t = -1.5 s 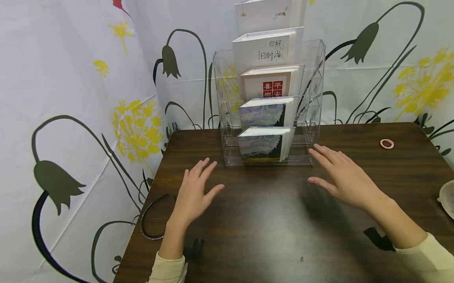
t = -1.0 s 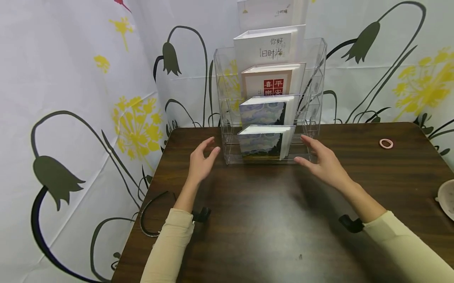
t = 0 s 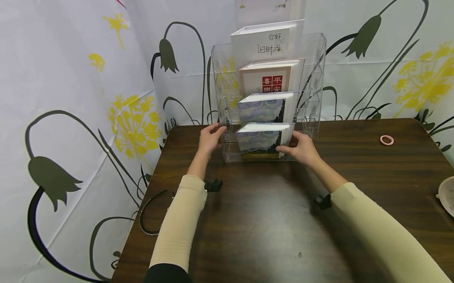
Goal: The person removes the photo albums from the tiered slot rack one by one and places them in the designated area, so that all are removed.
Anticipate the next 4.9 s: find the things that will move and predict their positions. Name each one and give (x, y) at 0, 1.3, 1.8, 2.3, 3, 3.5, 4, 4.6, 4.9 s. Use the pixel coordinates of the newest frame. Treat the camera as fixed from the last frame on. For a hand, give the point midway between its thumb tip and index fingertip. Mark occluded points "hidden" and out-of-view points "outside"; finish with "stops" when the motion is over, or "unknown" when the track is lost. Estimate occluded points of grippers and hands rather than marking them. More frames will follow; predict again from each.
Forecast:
wheat field painting album: (264, 141) (277, 144) (361, 138) (354, 150) (343, 145) stops
right hand: (270, 144) (288, 147) (357, 149) (357, 152) (349, 140) (348, 141) (343, 143) (346, 133) (347, 115)

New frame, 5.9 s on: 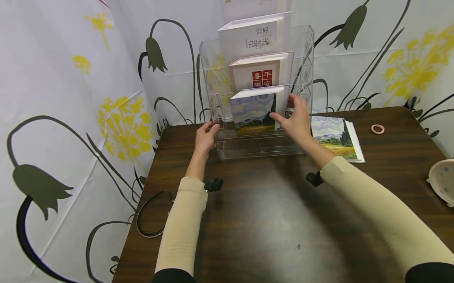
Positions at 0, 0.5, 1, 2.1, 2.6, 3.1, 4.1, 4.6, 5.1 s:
wheat field painting album: (258, 112) (258, 112) (258, 112) (302, 109) (350, 168) (372, 196) (371, 196) stops
right hand: (270, 106) (268, 111) (266, 111) (308, 113) (357, 163) (379, 189) unknown

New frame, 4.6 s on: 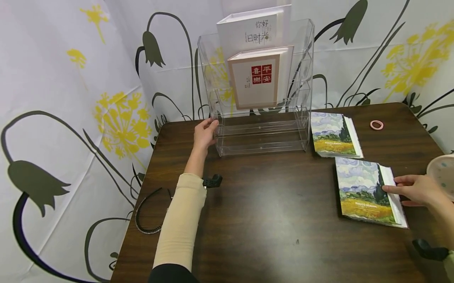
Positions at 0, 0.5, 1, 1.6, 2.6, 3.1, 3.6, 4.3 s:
wheat field painting album: (369, 192) (368, 192) (357, 196) stops
beige album with red characters: (259, 78) (259, 78) (259, 78) (259, 78) (260, 79) (259, 81) (261, 75) (307, 102)
right hand: (379, 182) (380, 178) (343, 133) (285, 86) (270, 79) (269, 80) (275, 74) (314, 111)

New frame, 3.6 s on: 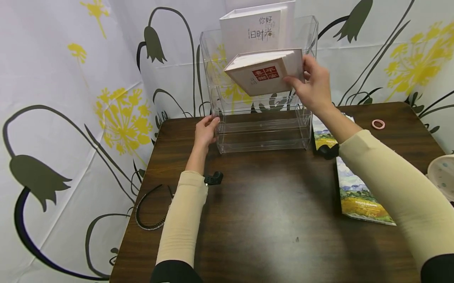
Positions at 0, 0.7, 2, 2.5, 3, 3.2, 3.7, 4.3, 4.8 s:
beige album with red characters: (265, 72) (310, 100) (302, 187) stops
right hand: (278, 72) (317, 110) (311, 175) (310, 181) (310, 182) (310, 181) (309, 156) (303, 115) (295, 110)

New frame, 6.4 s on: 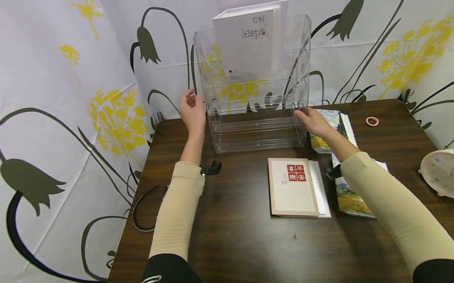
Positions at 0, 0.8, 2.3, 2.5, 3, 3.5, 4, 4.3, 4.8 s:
white album with black characters: (249, 42) (249, 42) (249, 42) (249, 42) (249, 28) (227, 70) (219, 164) (222, 183) (226, 192)
left hand: (191, 93) (219, 50) (224, 50) (224, 49) (221, 36) (201, 77) (192, 161) (196, 177) (200, 184)

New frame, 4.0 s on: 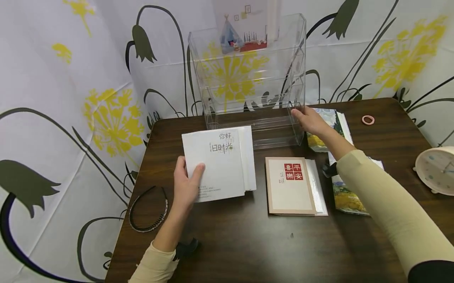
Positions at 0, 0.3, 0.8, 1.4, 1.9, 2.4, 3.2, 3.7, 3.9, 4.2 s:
white album with black characters: (219, 164) (221, 182) (225, 190) stops
left hand: (192, 162) (196, 177) (200, 183) (199, 186) (198, 184) (189, 164) (200, 77) (207, 48) (208, 35) unknown

